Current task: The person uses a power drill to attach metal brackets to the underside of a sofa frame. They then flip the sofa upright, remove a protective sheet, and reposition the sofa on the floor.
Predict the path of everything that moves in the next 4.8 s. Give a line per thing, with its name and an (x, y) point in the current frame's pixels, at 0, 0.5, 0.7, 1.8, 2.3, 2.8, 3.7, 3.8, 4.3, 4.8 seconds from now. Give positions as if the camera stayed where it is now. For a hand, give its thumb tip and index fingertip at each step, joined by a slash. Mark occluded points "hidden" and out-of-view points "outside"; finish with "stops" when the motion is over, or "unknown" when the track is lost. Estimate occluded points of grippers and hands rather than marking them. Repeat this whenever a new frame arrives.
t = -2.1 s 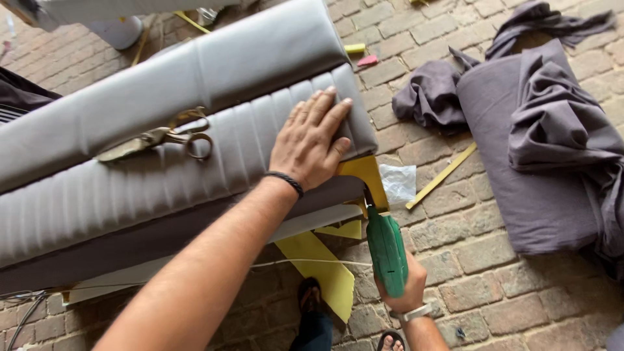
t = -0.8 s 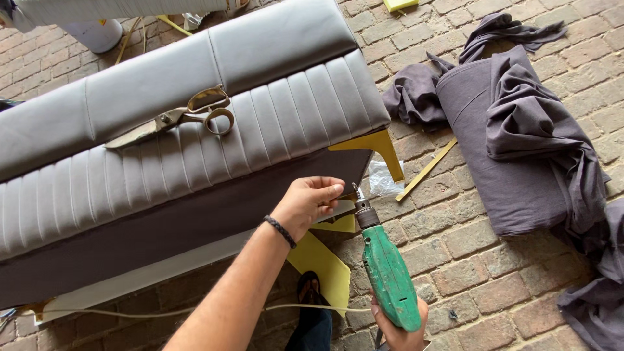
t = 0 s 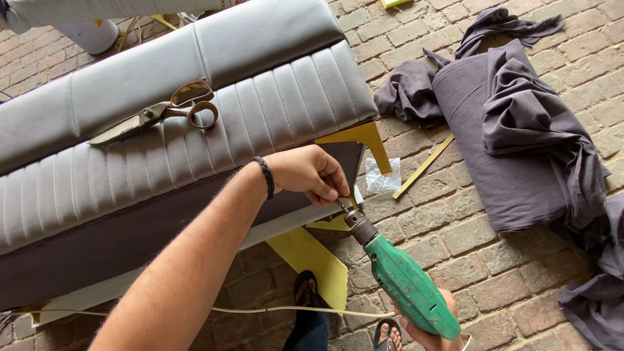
green power drill: (405, 280) (392, 254) (382, 250) (376, 247) (383, 247) (385, 245) (366, 235) (374, 235) (374, 233) (383, 292)
single black screw: (338, 202) (360, 158) (366, 158) (358, 156) (362, 154) (357, 146) hidden hidden hidden hidden
left hand: (337, 197)/(344, 195) (360, 161)/(367, 163) (362, 153)/(367, 156) (353, 153)/(360, 153) (356, 151)/(364, 152) (339, 166)/(353, 158) (311, 115)/(305, 81) (311, 114)/(304, 81) (316, 113)/(309, 79) (320, 279)/(317, 269)
right hand: (406, 321)/(400, 298) (370, 288)/(378, 264) (361, 278)/(373, 254) (355, 272)/(360, 251) (364, 274)/(370, 251) (368, 263)/(371, 244) (363, 249)/(366, 240) (366, 249)/(367, 237) (373, 257)/(382, 230) (383, 339)/(383, 318)

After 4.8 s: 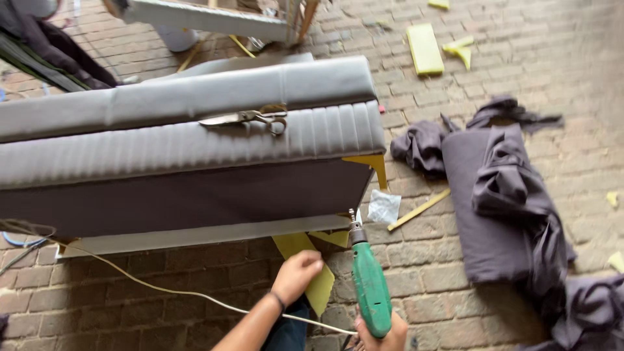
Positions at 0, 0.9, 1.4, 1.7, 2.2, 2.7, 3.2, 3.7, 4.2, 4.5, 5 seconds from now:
green power drill: (370, 283) (205, 244) (148, 227) (125, 230) (104, 255) (45, 267) outside outside outside outside outside
large brass-handled scissors: (249, 118) (249, 118) (249, 118) (276, 134) (140, 169) outside outside outside outside outside outside
handful of black screws: hidden outside outside outside outside outside (45, 166) (18, 178) outside (3, 183) (6, 182)
left hand: (322, 264)/(320, 258) (172, 210)/(192, 205) (116, 201)/(128, 202) (89, 209)/(103, 208) (60, 240)/(82, 220) (1, 265)/(13, 250) outside outside outside outside outside
right hand: (362, 319)/(366, 303) (227, 287)/(216, 255) (256, 166)/(250, 147) (302, 156)/(302, 129) (180, 183)/(182, 168) (63, 243)/(55, 243) (99, 176)/(103, 150) (96, 183)/(98, 171) (89, 192)/(89, 183) (92, 194)/(98, 189) (89, 195)/(98, 187)

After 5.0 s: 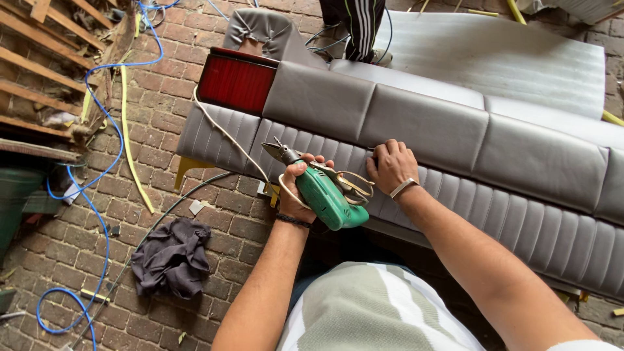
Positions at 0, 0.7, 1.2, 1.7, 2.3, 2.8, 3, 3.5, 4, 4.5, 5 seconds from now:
green power drill: (322, 194) (322, 191) (321, 193) (325, 193) (326, 194) (315, 202) (313, 204) (325, 207) (327, 205) (316, 211) (245, 228)
large brass-handled scissors: (329, 173) (328, 170) (329, 173) (335, 176) (333, 174) (323, 183) (321, 185) (336, 189) (337, 187) (320, 192) (236, 206)
handful of black screws: (382, 158) (378, 157) (384, 163) (390, 165) (397, 165) (400, 167) (418, 162) (449, 175) (433, 177) (418, 172) (309, 161)
left hand: (304, 166)/(311, 158) (303, 163)/(309, 154) (303, 165)/(308, 157) (309, 166)/(315, 158) (309, 165)/(313, 158) (298, 172)/(302, 165) (295, 175)/(299, 168) (305, 179)/(310, 172) (306, 177)/(310, 172) (292, 184)/(294, 177) (209, 209)/(215, 198)
right hand: (369, 159)/(377, 152) (366, 159)/(364, 145) (371, 160)/(377, 158) (376, 164)/(391, 141) (384, 165)/(389, 157) (381, 159)/(394, 162) (409, 138)/(408, 152) (437, 150)/(436, 159) (413, 167)/(411, 181) (401, 164)/(408, 177) (320, 142)/(321, 153)

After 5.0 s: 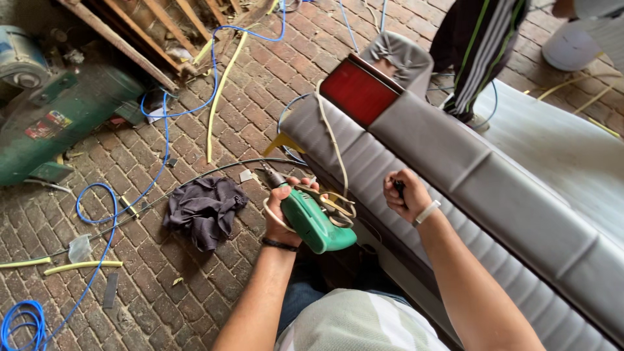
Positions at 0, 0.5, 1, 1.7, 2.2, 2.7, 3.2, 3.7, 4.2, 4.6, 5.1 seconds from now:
green power drill: (307, 219) (165, 170) (122, 113) (230, 149) (256, 173) (259, 184) (232, 153) (192, 49) outside outside outside
large brass-handled scissors: (317, 196) (188, 156) (151, 110) (248, 131) (284, 154) (284, 164) (249, 162) (214, 49) outside outside outside
handful of black screws: (399, 187) (358, 141) (320, 127) hidden hidden hidden hidden hidden hidden hidden hidden
white power cord: (336, 151) (336, 151) (293, 151) (315, 176) (327, 180) (307, 216) (271, 171) (249, 38) outside outside outside
left hand: (286, 189)/(294, 182) (167, 155)/(177, 148) (142, 113)/(153, 109) (263, 144)/(285, 155) (292, 176)/(309, 187) (293, 177)/(310, 187) (262, 144)/(280, 151) (215, 43)/(233, 45) outside outside outside
right hand: (393, 177)/(391, 187) (362, 132)/(362, 141) (331, 116)/(324, 123) (336, 194)/(327, 199) (343, 214)/(332, 211) (317, 236)/(307, 240) (297, 165)/(290, 172) (291, 34)/(285, 40) outside outside outside

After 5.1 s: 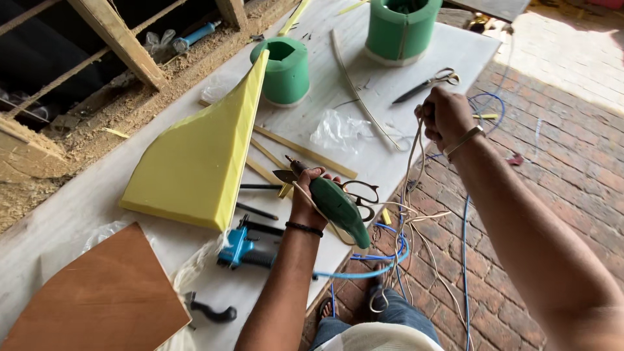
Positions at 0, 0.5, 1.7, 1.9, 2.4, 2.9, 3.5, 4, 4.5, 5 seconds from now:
green power drill: (334, 205) (334, 166) (345, 137) (345, 137) (345, 137) hidden hidden hidden hidden hidden
large brass-handled scissors: (341, 192) (335, 154) (332, 122) (332, 122) (332, 122) hidden hidden hidden hidden hidden
white power cord: (408, 205) (389, 193) outside stops
left hand: (318, 172)/(322, 172) (313, 149)/(315, 157) (292, 155)/(295, 145) (291, 132)/(295, 126) (461, 141)/(468, 141) outside outside outside outside outside
right hand: (433, 95)/(434, 107) (374, 122)/(376, 129) (371, 109)/(367, 109) (381, 119)/(377, 117) (518, 174)/(517, 170) outside outside outside outside outside

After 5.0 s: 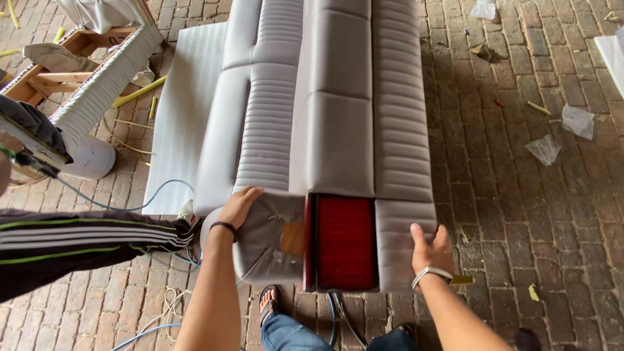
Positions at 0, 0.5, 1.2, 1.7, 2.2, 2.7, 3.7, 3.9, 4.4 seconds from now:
grey upholstered sofa: (322, 127) (297, 101) (300, 111) (303, 115) (321, 105) (329, 94) (324, 129) (329, 139) (360, 135)
left hand: (259, 189)/(261, 191) (281, 167)/(278, 162) (298, 176)/(289, 167) (344, 187)/(337, 173) (337, 192)/(340, 172) (253, 200)/(248, 193) (207, 171)/(167, 143) (222, 174)/(172, 140) (307, 180)/(260, 138)
right hand: (415, 227)/(434, 228) (424, 187)/(436, 184) (432, 207)/(440, 207) (329, 241)/(345, 218) (358, 208)/(388, 197) (374, 185)/(401, 178) (447, 225)/(455, 238) (462, 243)/(476, 260) (363, 210)/(374, 199)

